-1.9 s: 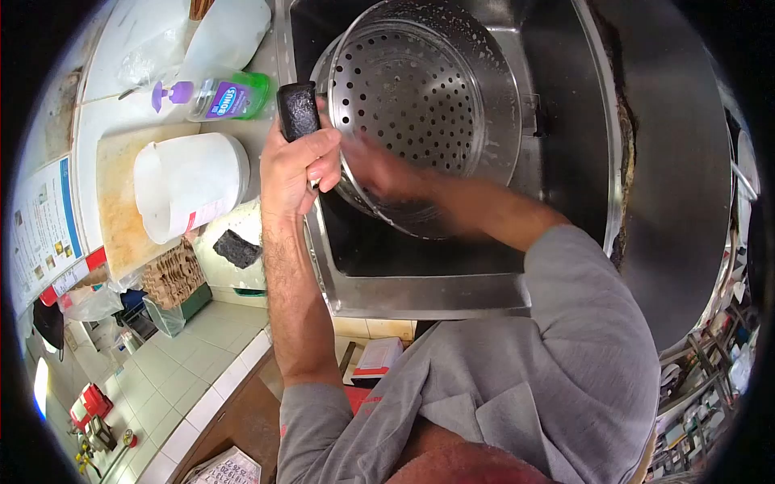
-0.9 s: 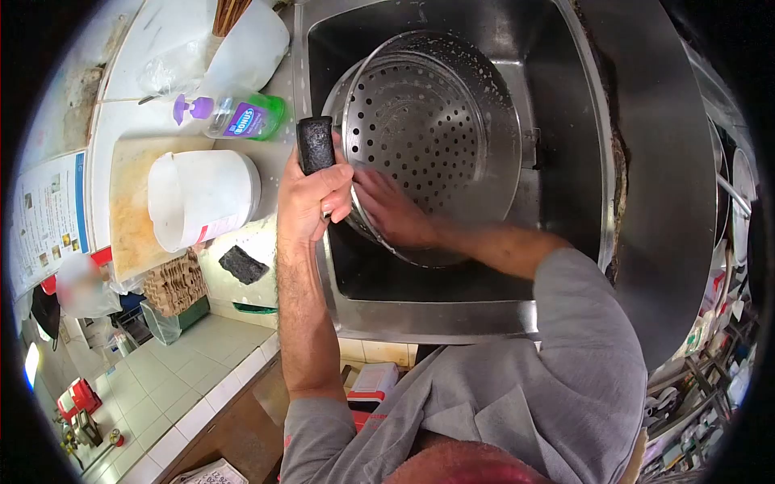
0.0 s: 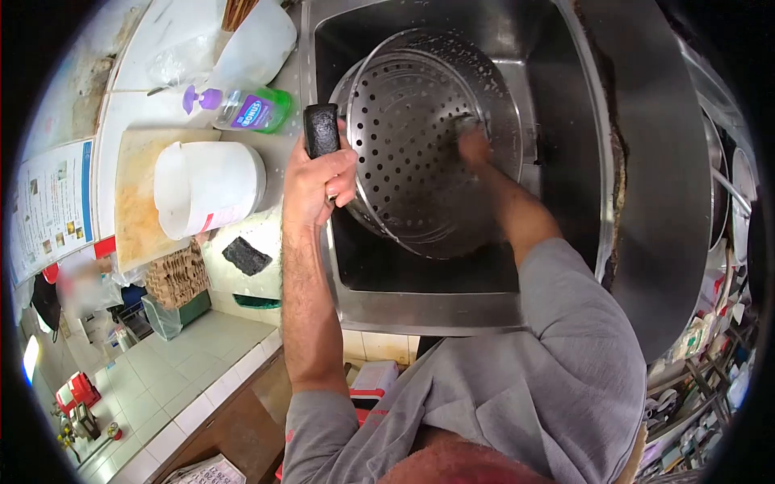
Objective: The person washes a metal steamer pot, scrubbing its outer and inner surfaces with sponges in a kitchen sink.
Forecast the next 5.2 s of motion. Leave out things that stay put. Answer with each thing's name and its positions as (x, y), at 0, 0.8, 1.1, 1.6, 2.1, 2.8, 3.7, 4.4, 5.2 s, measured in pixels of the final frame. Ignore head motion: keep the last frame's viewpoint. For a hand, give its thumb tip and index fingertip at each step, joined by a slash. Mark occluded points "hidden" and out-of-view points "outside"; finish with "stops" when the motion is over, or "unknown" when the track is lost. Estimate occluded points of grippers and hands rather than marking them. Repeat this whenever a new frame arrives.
perforated metal steamer pot: (430, 143) (415, 162) (419, 183) (419, 183) (419, 183) (419, 183) (432, 135) (427, 148) (438, 140)
worn green sponge: (466, 125) (261, 58) (166, 203) (223, 171) (226, 177) (232, 174) (409, 222) (421, 43) hidden
small black scouring pad: hidden (231, 78) hidden hidden hidden (219, 178) hidden hidden hidden
left hand: (351, 154)/(343, 128) (319, 144)/(325, 128) (301, 269)/(281, 246) (283, 284)/(272, 271) (313, 259)/(302, 244) (225, 196)/(230, 180) (363, 102)/(336, 90) (359, 145)/(335, 136) (357, 135)/(336, 130)
right hand: (440, 134)/(440, 123) (229, 90)/(236, 25) (168, 194)/(165, 189) (218, 191)/(218, 185) (229, 189)/(222, 188) (224, 185)/(204, 162) (414, 219)/(409, 212) (420, 36)/(394, 34) (357, 146)/(362, 150)

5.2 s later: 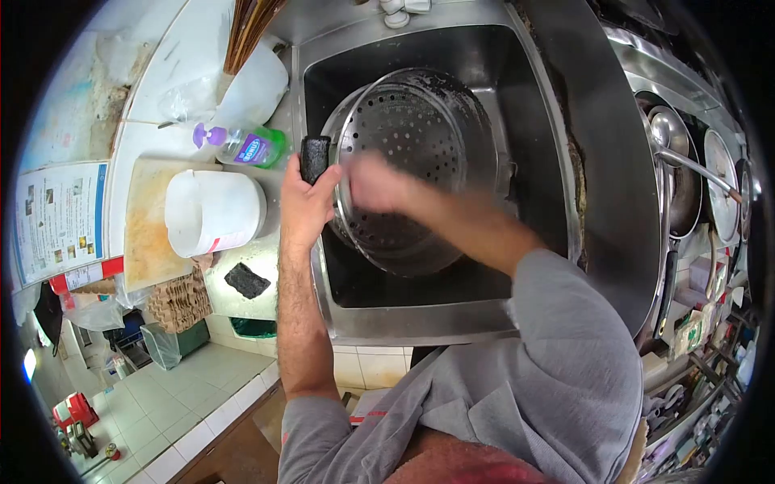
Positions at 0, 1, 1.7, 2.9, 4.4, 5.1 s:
worn green sponge: hidden (448, 130) (435, 115) hidden (241, 258) (344, 276)
large black scouring pad: (247, 281) (247, 281) (247, 281) (247, 281) (247, 281) (224, 276)
left hand: (339, 168)/(323, 164) (338, 167)/(322, 162) (339, 177)/(323, 164) (339, 181)/(323, 172) (265, 285)/(245, 271) (243, 283)/(208, 274)
right hand: (342, 178)/(347, 182) (434, 135)/(438, 125) (433, 117)/(432, 117) (451, 164)/(455, 158) (222, 262)/(233, 245) (335, 235)/(325, 231)

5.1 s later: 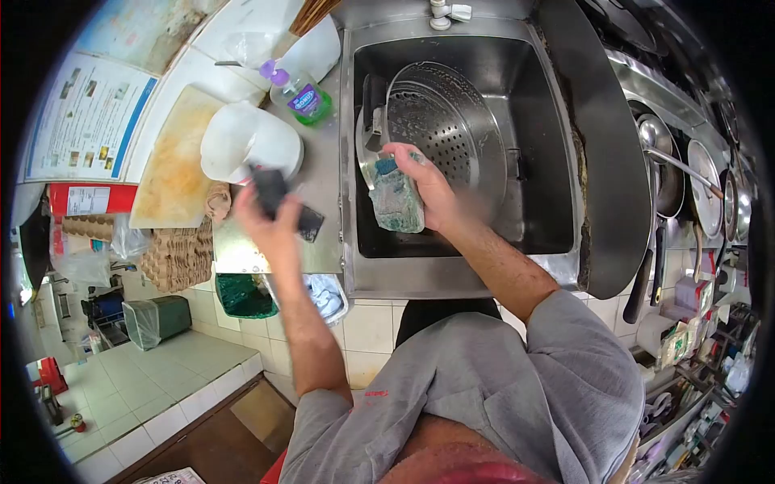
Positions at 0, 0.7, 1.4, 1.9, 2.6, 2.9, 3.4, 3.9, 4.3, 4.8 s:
worn green sponge: (396, 196) hidden hidden hidden hidden hidden (433, 231) (423, 238) (476, 116) hidden
large black scouring pad: (269, 189) hidden hidden hidden (389, 189) (400, 207) (416, 233) hidden hidden hidden
left hand: (290, 197)/(253, 184) (399, 111)/(384, 107) (396, 120)/(382, 108) (396, 121)/(381, 109) (393, 129)/(380, 119) (393, 130)/(381, 118) (392, 129)/(380, 124) (392, 128)/(381, 120) stops
right hand: (399, 153)/(384, 156) (406, 93)/(402, 89) (410, 97)/(408, 92) (434, 105)/(436, 96) (399, 204)/(387, 198) (447, 110)/(444, 110) (423, 228)/(414, 222) (435, 231)/(431, 228) (468, 111)/(471, 110) (455, 211)/(446, 213)

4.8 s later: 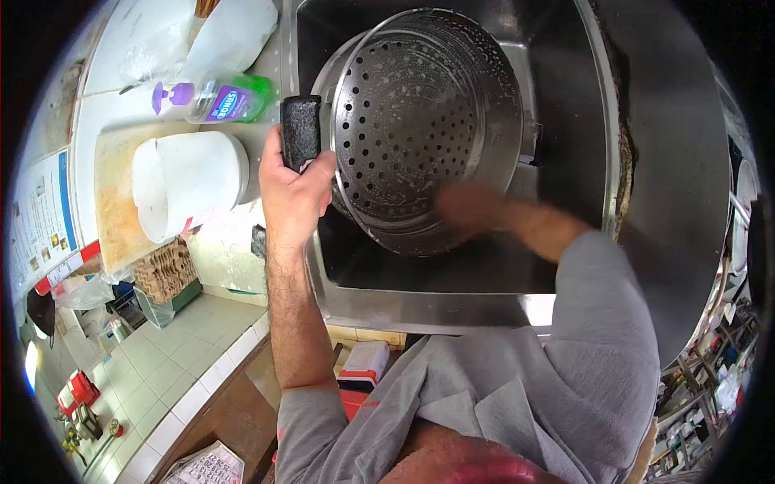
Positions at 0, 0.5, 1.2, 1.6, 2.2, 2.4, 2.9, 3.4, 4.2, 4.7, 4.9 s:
perforated metal steamer pot: (424, 131) (422, 138) (389, 192) (389, 192) (389, 192) (389, 192) (422, 136) stops
worn green sponge: hidden hidden (115, 259) (117, 232) (127, 182) (335, 93) (467, 127) hidden hidden hidden hidden
small black scouring pad: (259, 241) (259, 241) (259, 241) (259, 241) (241, 232) (185, 224) (456, 107) hidden hidden hidden hidden
large black scouring pad: hidden hidden (184, 257) (223, 231) stops
left hand: (330, 154)/(312, 138) (332, 150)/(312, 131) (184, 282)/(178, 269) (232, 259)/(209, 255) (250, 241)/(228, 220) (182, 244)/(168, 229) (312, 108)/(264, 98) (321, 138)/(304, 130) (319, 139)/(302, 131) (317, 139)/(299, 128) (325, 144)/(308, 135)
right hand: (450, 208)/(440, 205) (455, 223)/(448, 210) (132, 279)/(108, 254) (203, 187)/(208, 186) (95, 172)/(78, 148) (340, 8)/outside (460, 106)/(461, 88) (421, 60)/(420, 55) (462, 101)/(464, 91) (334, 161)/(334, 160) (349, 105)/(347, 105)

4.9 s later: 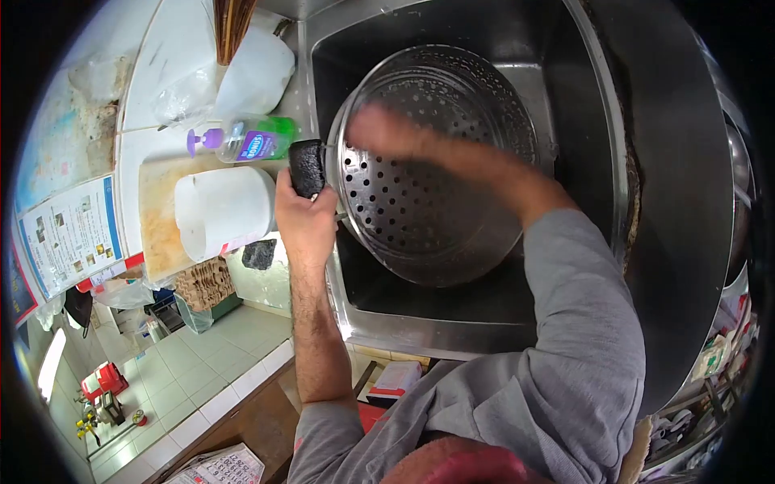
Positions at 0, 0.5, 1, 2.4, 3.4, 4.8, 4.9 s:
right hand: (363, 145)/(361, 144) (443, 93)/(443, 90) (393, 103)/(373, 91) (394, 250)/(391, 245) (486, 183)/(493, 182) (488, 178)/(494, 174) (469, 112)/(473, 108)

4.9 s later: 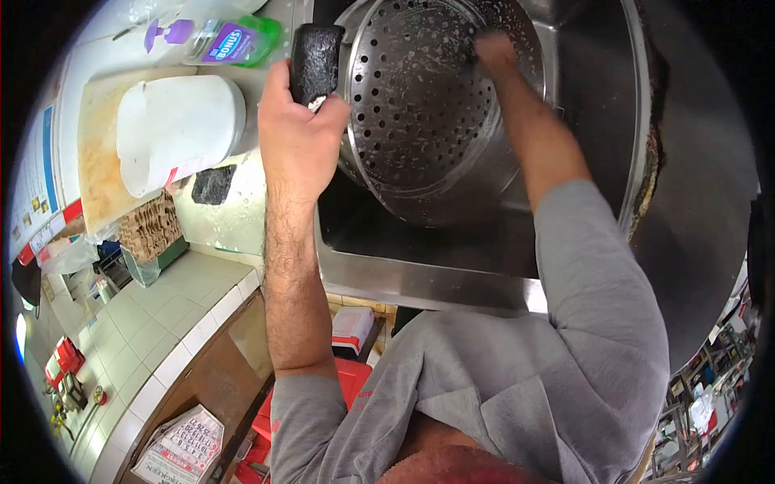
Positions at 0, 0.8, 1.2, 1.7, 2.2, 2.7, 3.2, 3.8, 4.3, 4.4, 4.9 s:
perforated metal steamer pot: (438, 99) (442, 107) (446, 110) (456, 93) (451, 88) (448, 84) (470, 78) (468, 82) (456, 83) (458, 82) (468, 81)
worn green sponge: hidden hidden hidden (384, 19) (432, 40) (467, 61) (491, 77) hidden hidden hidden hidden
left hand: (333, 98)/(315, 78) (331, 94)/(317, 76) (337, 94)/(319, 75) (339, 97)/(320, 73) (335, 95)/(320, 69) (335, 94)/(319, 74) (338, 86)/(322, 63) (342, 84)/(324, 62) (339, 84)/(322, 60) (337, 83)/(320, 61) (342, 79)/(325, 53)
right hand: (475, 52)/(479, 49) (440, 179)/(438, 175) (487, 149)/(482, 144) (391, 10)/(386, 8) (396, 149)/(389, 151) (420, 164)/(420, 164) (506, 68)/(501, 64) (486, 126)/(483, 124) (479, 141)/(479, 139) (486, 108)/(487, 106) (367, 48)/(363, 45)

